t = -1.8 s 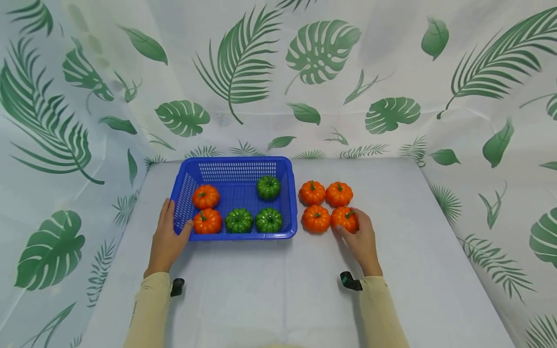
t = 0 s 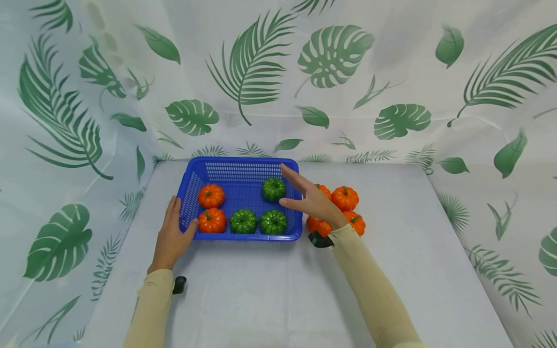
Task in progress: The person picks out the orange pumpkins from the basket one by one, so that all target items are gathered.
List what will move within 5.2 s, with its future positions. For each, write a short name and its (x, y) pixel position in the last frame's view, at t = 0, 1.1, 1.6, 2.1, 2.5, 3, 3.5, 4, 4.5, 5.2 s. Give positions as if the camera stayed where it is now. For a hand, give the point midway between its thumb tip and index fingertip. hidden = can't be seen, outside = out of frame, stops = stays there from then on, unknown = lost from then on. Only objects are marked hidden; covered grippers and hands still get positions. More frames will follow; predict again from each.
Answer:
small orange pumpkin: (211, 196) (211, 196) (211, 196) (211, 196) (211, 196) (210, 197) (215, 193) (223, 186) (237, 183) (263, 176)
right hand: (290, 182) (241, 190) (230, 190) (225, 190) (220, 193) (220, 193) (225, 190) (234, 184) (249, 182) (276, 175)

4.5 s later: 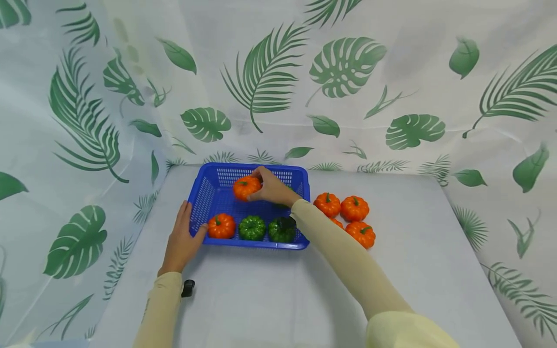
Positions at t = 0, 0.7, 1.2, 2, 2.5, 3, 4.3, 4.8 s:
small orange pumpkin: (247, 189) (273, 182) (297, 180) (338, 186) (364, 190) (386, 198) (386, 212) (385, 213)
right hand: (258, 188) (285, 181) (309, 180) (349, 187) (376, 192) (397, 199) (396, 212) (398, 206)

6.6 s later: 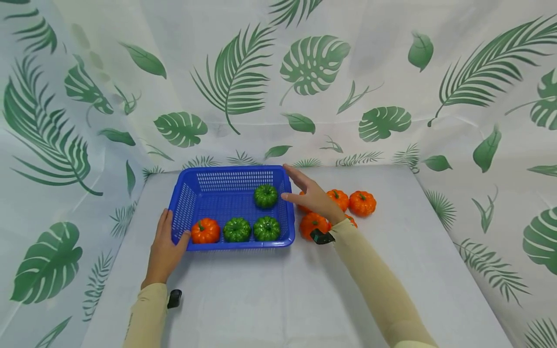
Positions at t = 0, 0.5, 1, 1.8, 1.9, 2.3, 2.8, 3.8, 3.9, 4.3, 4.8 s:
small orange pumpkin: (205, 232) (205, 232) (205, 232) (205, 232) (205, 232) (205, 232) (203, 232) (202, 224) (202, 222) (211, 215) (226, 209)
right hand: (292, 179) (267, 186) (245, 192) (221, 212) (221, 213) (219, 222) (213, 228) (211, 222) (212, 220) (219, 213) (236, 206)

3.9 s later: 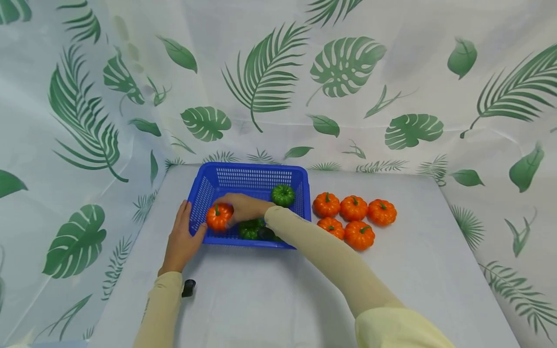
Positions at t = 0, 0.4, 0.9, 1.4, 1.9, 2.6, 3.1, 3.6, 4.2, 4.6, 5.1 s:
small orange pumpkin: (219, 217) (228, 211) (244, 206) (265, 205) (284, 202) (310, 201) (328, 204) (349, 208) (380, 218) (391, 224) (398, 232)
right hand: (229, 216) (236, 209) (254, 204) (272, 203) (292, 199) (318, 198) (336, 201) (359, 206) (390, 216) (405, 224) (410, 231)

